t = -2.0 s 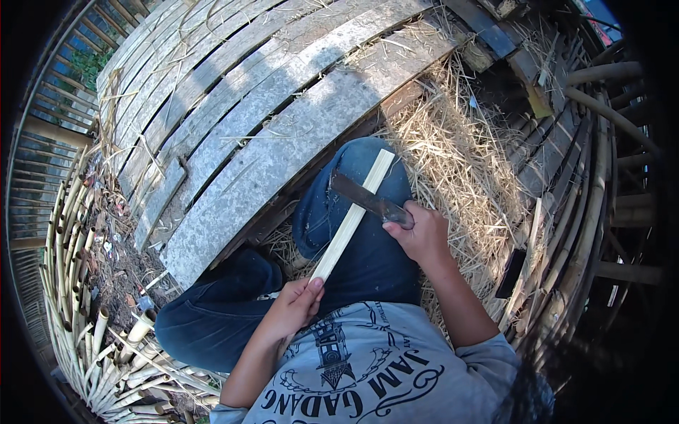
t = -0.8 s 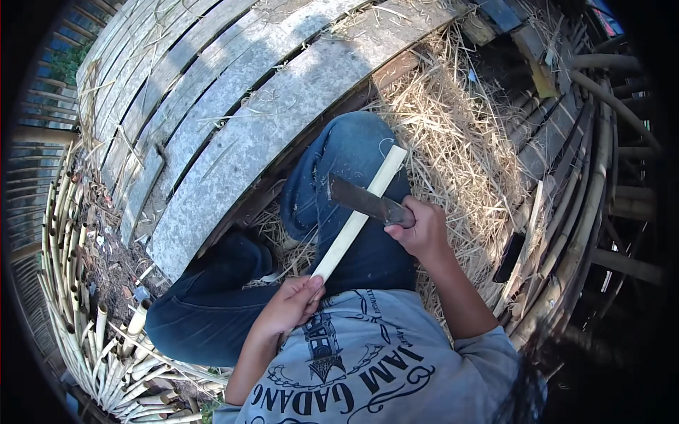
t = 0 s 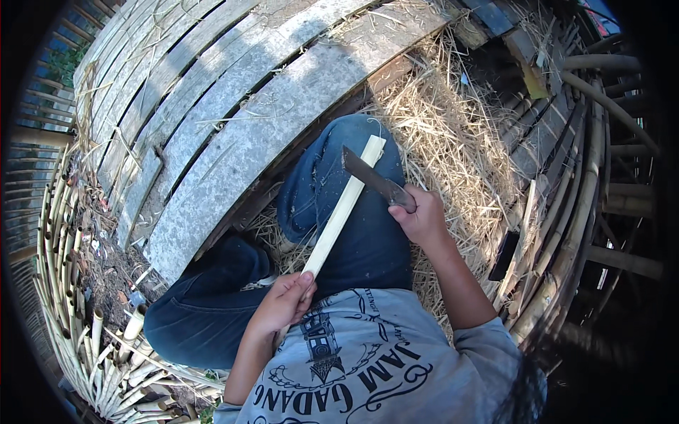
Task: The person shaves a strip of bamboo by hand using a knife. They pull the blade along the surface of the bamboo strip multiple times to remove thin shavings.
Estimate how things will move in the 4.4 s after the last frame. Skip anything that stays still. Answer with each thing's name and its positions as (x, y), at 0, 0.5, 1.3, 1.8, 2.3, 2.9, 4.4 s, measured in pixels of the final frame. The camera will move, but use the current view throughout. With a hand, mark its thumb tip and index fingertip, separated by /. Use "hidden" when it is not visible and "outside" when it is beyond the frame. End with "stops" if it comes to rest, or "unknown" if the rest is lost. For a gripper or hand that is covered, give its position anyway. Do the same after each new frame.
pale bamboo strip: (336, 219) (328, 227) (335, 227) (323, 239) (282, 265) (269, 216) (358, 198)
broad knife with metal handle: (385, 187) (378, 190) (374, 203) (370, 200) (399, 173) (465, 154) (386, 187)
left hand: (309, 272)/(306, 297) (304, 281)/(303, 305) (307, 281)/(306, 305) (298, 295)/(299, 319) (265, 320)/(271, 343) (273, 274)/(274, 291) (331, 251)/(323, 256)
right hand: (381, 211)/(406, 208) (375, 213)/(404, 207) (374, 227)/(408, 210) (369, 226)/(406, 210) (392, 196)/(406, 198) (480, 156)/(440, 180) (395, 208)/(418, 208)

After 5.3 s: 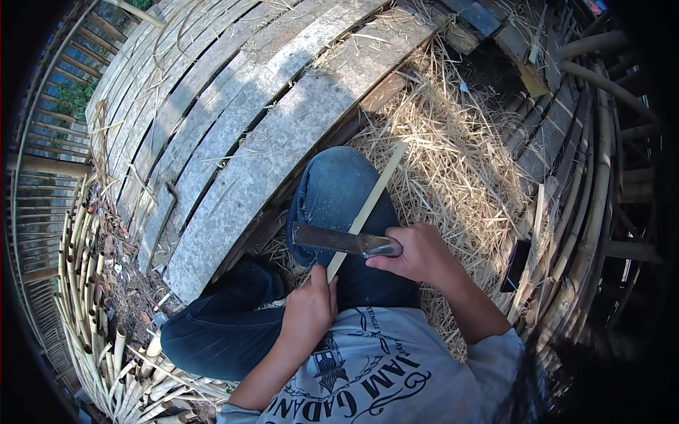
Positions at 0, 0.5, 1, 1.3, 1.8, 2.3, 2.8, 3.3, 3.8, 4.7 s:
broad knife with metal handle: (358, 244) (366, 229) (365, 241) (453, 165) (370, 243) (394, 214) (418, 176) (355, 247) (399, 225) (369, 231)
right hand: (367, 265)/(399, 255) (374, 252)/(403, 247) (373, 262)/(406, 255) (445, 192)/(464, 208) (378, 263)/(415, 242) (407, 235)/(432, 234) (427, 190)/(453, 187) (376, 248)/(407, 234) (407, 243)/(432, 237) (379, 245)/(414, 233)

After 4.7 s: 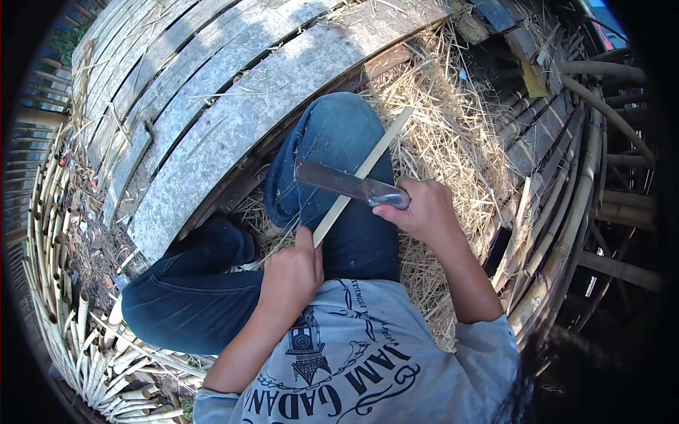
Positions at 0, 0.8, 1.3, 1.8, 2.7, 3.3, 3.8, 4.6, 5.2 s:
pale bamboo strip: (352, 187) (361, 183) (357, 184) (352, 202) (352, 190) (351, 197) (337, 194) (323, 182) (326, 171)
broad knife with metal handle: (362, 189) (389, 180) (354, 205) (530, 158) (349, 210) (493, 159) (405, 148) (421, 76) (368, 153)
left hand: (316, 242)/(305, 244) (322, 237)/(313, 239) (325, 234)/(314, 237) (318, 251)/(308, 254) (320, 241)/(313, 247) (320, 246)/(312, 255) (312, 247)/(305, 257) (307, 239)/(300, 263) (316, 199)/(302, 226)
right hand: (374, 203)/(407, 197) (406, 183)/(435, 183) (370, 225)/(405, 212) (523, 159)/(523, 185) (358, 231)/(396, 215) (490, 168)/(487, 186) (432, 155)/(447, 160) (418, 109)/(423, 123) (386, 173)/(405, 173)

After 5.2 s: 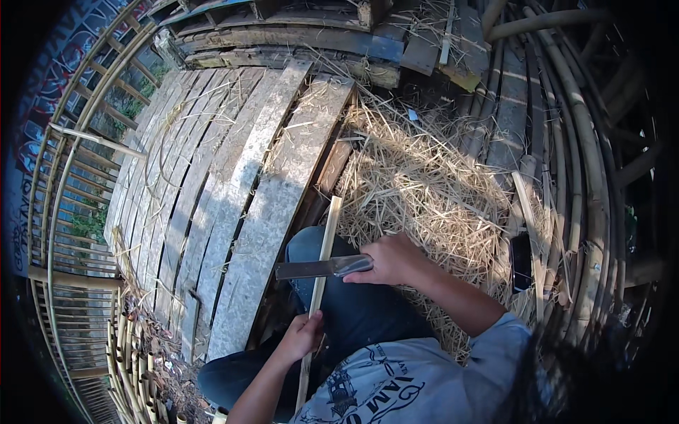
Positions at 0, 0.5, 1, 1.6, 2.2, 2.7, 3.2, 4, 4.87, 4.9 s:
pale bamboo strip: (318, 288) (334, 292) (337, 287) (339, 290) (330, 285) (332, 282) (334, 282) (339, 289) (344, 288) (344, 285)
broad knife with metal handle: (333, 267) (400, 162) (344, 250) (361, 238) (341, 295) (345, 292) (352, 283) (430, 161) (358, 292) (359, 290)
left hand: (319, 310)/(317, 333) (328, 313)/(327, 328) (329, 329)/(332, 338) (335, 327)/(334, 345) (330, 322)/(331, 334) (334, 326)/(326, 332) (332, 325)/(325, 330) (334, 331)/(329, 336) stops
right hand: (349, 277)/(376, 262) (391, 177)/(411, 195) (351, 259)/(373, 248) (369, 253)/(374, 275) (350, 312)/(378, 297) (362, 303)/(378, 293) (374, 285)/(381, 279) (444, 192)/(453, 192) (384, 282)/(389, 275) (386, 275)/(391, 269)

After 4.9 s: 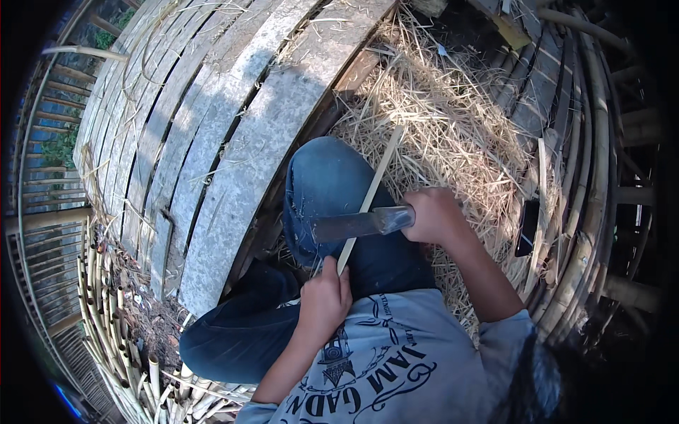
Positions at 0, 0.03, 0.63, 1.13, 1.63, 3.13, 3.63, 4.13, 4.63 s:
pale bamboo strip: (362, 215) (362, 213) (359, 220) (356, 213) (352, 187) (354, 197) (353, 191) (346, 207) (327, 189)
broad knife with metal handle: (375, 223) (376, 220) (426, 143) (466, 131) (356, 194) (426, 126) (367, 177) (367, 195) (345, 196)
left hand: (345, 270)/(336, 273) (345, 269)/(336, 273) (346, 267)/(337, 271) (340, 270)/(332, 275) (339, 245)/(328, 250) (342, 254)/(334, 261) (342, 251)/(335, 258) (338, 270)/(327, 276) (320, 258)/(309, 263)
right hand: (407, 215)/(412, 209) (410, 208)/(415, 202) (444, 162)/(448, 158) (455, 154)/(460, 161) (389, 203)/(397, 200) (437, 152)/(441, 157) (385, 187)/(394, 188) (378, 211)/(384, 209) (382, 211)/(388, 204)

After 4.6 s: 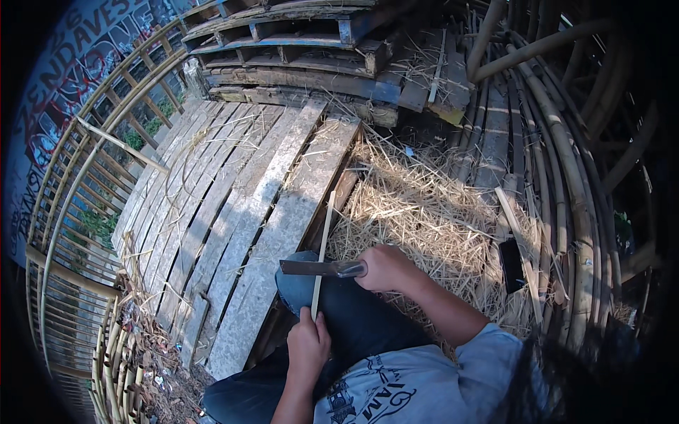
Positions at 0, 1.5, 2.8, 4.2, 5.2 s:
pale bamboo strip: (320, 265) (330, 273) (341, 272) (343, 269) (339, 274)
broad knife with metal handle: (334, 269) (339, 276) (366, 251) (362, 287) (388, 210)
left hand: (320, 312)/(314, 319) (329, 316)/(327, 323) (335, 317)/(334, 325) (336, 311)/(336, 309) (335, 319)/(333, 326)
right hand: (361, 275)/(367, 271) (365, 267)/(369, 261) (391, 254)/(397, 250) (381, 280)/(387, 272) (400, 232)/(409, 232)

